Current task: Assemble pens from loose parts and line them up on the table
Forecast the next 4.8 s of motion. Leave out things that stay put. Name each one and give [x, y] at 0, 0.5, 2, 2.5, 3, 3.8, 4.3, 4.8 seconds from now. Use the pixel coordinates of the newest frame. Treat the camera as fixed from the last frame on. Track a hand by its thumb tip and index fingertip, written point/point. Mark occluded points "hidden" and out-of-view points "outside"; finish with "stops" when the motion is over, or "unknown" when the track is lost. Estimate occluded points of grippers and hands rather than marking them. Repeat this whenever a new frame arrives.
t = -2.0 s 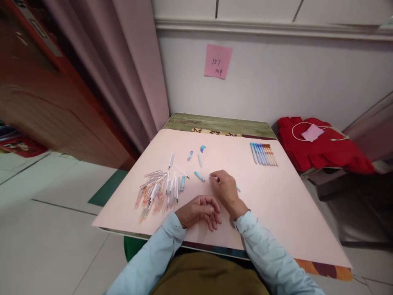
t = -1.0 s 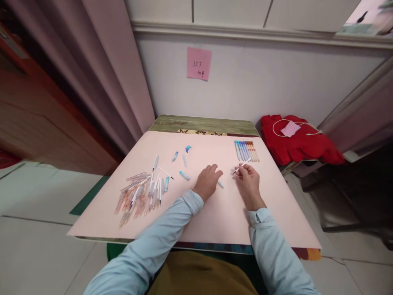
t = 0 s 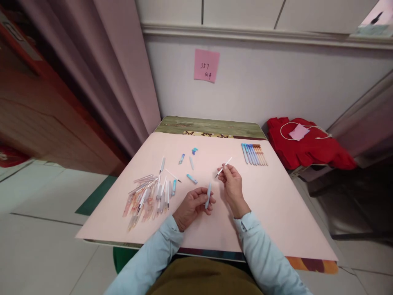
light blue pen barrel: [208, 196] [209, 196] [208, 199] [200, 191] [198, 191] [202, 192] [198, 191] [194, 193]
white pen refill: [224, 167] [219, 171] [211, 178] [196, 180] [195, 182] [201, 186] [197, 185] [195, 186]
left hand: [209, 195]/[212, 194] [210, 196]/[213, 195] [207, 200]/[211, 197] [201, 190]/[201, 187] [201, 191]/[201, 189] [205, 192]/[202, 192] [201, 189]/[200, 190] [197, 188]/[199, 188]
right hand: [224, 165]/[223, 166] [220, 169]/[218, 170] [215, 178]/[212, 182] [216, 176]/[213, 181] [205, 187]/[208, 192] [205, 201]/[207, 198] [204, 198]/[205, 199] [193, 160]/[193, 162]

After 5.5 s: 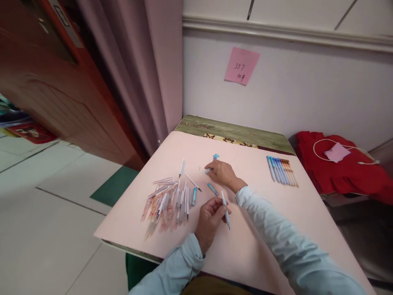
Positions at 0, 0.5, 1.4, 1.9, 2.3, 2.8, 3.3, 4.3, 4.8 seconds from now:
light blue pen barrel: [227, 216] [226, 204] [242, 199] [237, 200] [235, 201] [241, 200] [245, 202] [238, 200] [237, 201]
white pen refill: [224, 202] [222, 198] [238, 192] [232, 193] [229, 195] hidden hidden hidden hidden
turquoise pen upper barrel: [212, 189] [212, 189] [212, 189] [217, 188] [220, 187] [225, 185] [225, 190] [220, 187] [221, 186]
left hand: [228, 206]/[227, 205] [228, 201]/[222, 202] [213, 181]/[210, 186] [218, 188]/[213, 181] [223, 182]/[216, 180] [232, 186]/[222, 183] [233, 194]/[227, 190] [231, 194]/[227, 190] [231, 194]/[231, 193]
right hand: [211, 172]/[207, 169] [227, 212]/[226, 205] [246, 205]/[244, 203] [242, 208]/[240, 207] [242, 210]/[241, 210] [244, 206]/[243, 206] [247, 204]/[245, 200] [246, 203]/[241, 208] [244, 204]/[238, 212]

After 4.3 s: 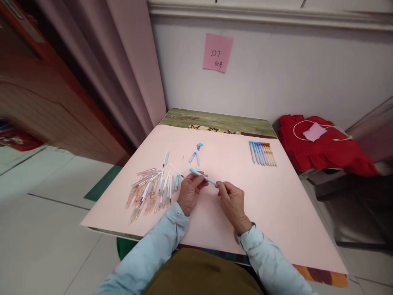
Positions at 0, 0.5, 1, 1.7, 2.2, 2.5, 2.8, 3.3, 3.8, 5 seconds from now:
light blue pen barrel: [212, 182] [211, 183] [209, 182] [210, 183] [209, 183] [209, 183] [214, 186] [210, 184] [211, 192] [206, 183]
left hand: [204, 176]/[203, 174] [204, 176]/[205, 176] [203, 175]/[204, 175] [204, 176]/[205, 177] [206, 178]/[207, 179] [205, 177]/[207, 178] [203, 176]/[207, 177] [207, 179]/[209, 179] stops
right hand: [219, 183]/[216, 189] [217, 184]/[213, 193] [217, 185]/[214, 191] [211, 188]/[215, 189] [212, 188]/[212, 195] [211, 189]/[211, 195] [212, 189]/[214, 191] [212, 189]/[211, 193] [214, 185]/[207, 199] [205, 190]/[206, 196]

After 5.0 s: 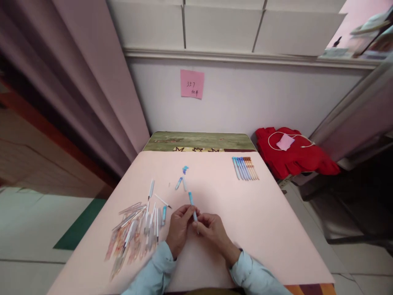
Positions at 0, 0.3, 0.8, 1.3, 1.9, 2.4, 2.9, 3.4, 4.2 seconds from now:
light blue pen barrel: [195, 215] [194, 213] [232, 167] [227, 166] [179, 221] [156, 230] [158, 225] [167, 224] [170, 219]
turquoise pen upper barrel: [191, 199] [190, 195] [230, 159] [225, 157] [171, 202] [155, 202] [156, 199] [169, 197] [171, 198]
small turquoise pen end cap: [185, 168] [185, 168] [185, 168] [185, 168] [185, 168] [185, 172] [191, 177] [180, 180] [180, 188]
left hand: [195, 208]/[196, 212] [195, 206]/[194, 210] [196, 206]/[198, 207] [198, 207]/[198, 208] [179, 209]/[182, 206] [163, 211]/[170, 208] [164, 208]/[172, 207] [175, 208]/[182, 206] [178, 210]/[184, 208]
right hand: [194, 223]/[197, 229] [193, 224]/[194, 223] [233, 172]/[234, 172] [229, 170]/[230, 170] [187, 214]/[188, 217] [188, 172]/[182, 170] [194, 178]/[190, 176] [180, 181]/[180, 178] [179, 189]/[180, 186]

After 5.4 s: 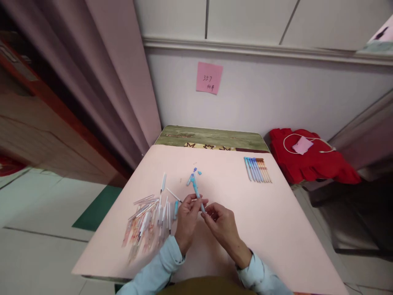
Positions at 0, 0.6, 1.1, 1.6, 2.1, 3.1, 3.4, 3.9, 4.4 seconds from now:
light blue pen barrel: [202, 206] [246, 169] [245, 169] [245, 169] [247, 174] stops
turquoise pen upper barrel: [196, 190] [244, 161] stops
small turquoise pen end cap: [194, 184] [243, 156] stops
left hand: [203, 197]/[202, 196] [212, 213]/[212, 209] [212, 213]/[212, 211] [210, 215]/[212, 212] [210, 217]/[211, 214] [197, 163]/[197, 163] [194, 164]/[193, 166] [183, 188]/[183, 189] [181, 187]/[180, 187]
right hand: [203, 213]/[204, 215] [249, 174]/[248, 176] [248, 173]/[248, 174] [247, 173]/[249, 174] [215, 192]/[215, 195] [216, 190]/[212, 192] [216, 189]/[213, 192] [216, 191]/[214, 194] [217, 193]/[214, 197]

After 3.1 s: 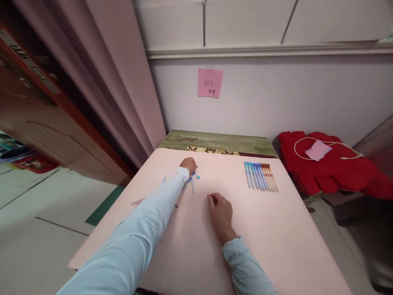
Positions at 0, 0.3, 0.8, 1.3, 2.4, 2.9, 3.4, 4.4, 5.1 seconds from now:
blue and purple pen upper barrel: [188, 183] [188, 183] [188, 183] [188, 183] [194, 214] [197, 215] [193, 217] [190, 207] [186, 207]
left hand: [196, 167]/[196, 167] [192, 168]/[191, 170] [179, 192]/[179, 193] [176, 190]/[175, 191] [194, 219]/[196, 219] [195, 223]/[199, 217] [191, 223]/[194, 220] [192, 214]/[191, 208] [171, 214]/[170, 217]
right hand: [211, 196]/[208, 198] [211, 195]/[209, 198] [211, 198]/[209, 201] [212, 200]/[210, 203] [206, 204]/[205, 204] [197, 215]/[193, 209] [205, 206]/[204, 200] [204, 206]/[203, 208] [204, 208]/[203, 211]

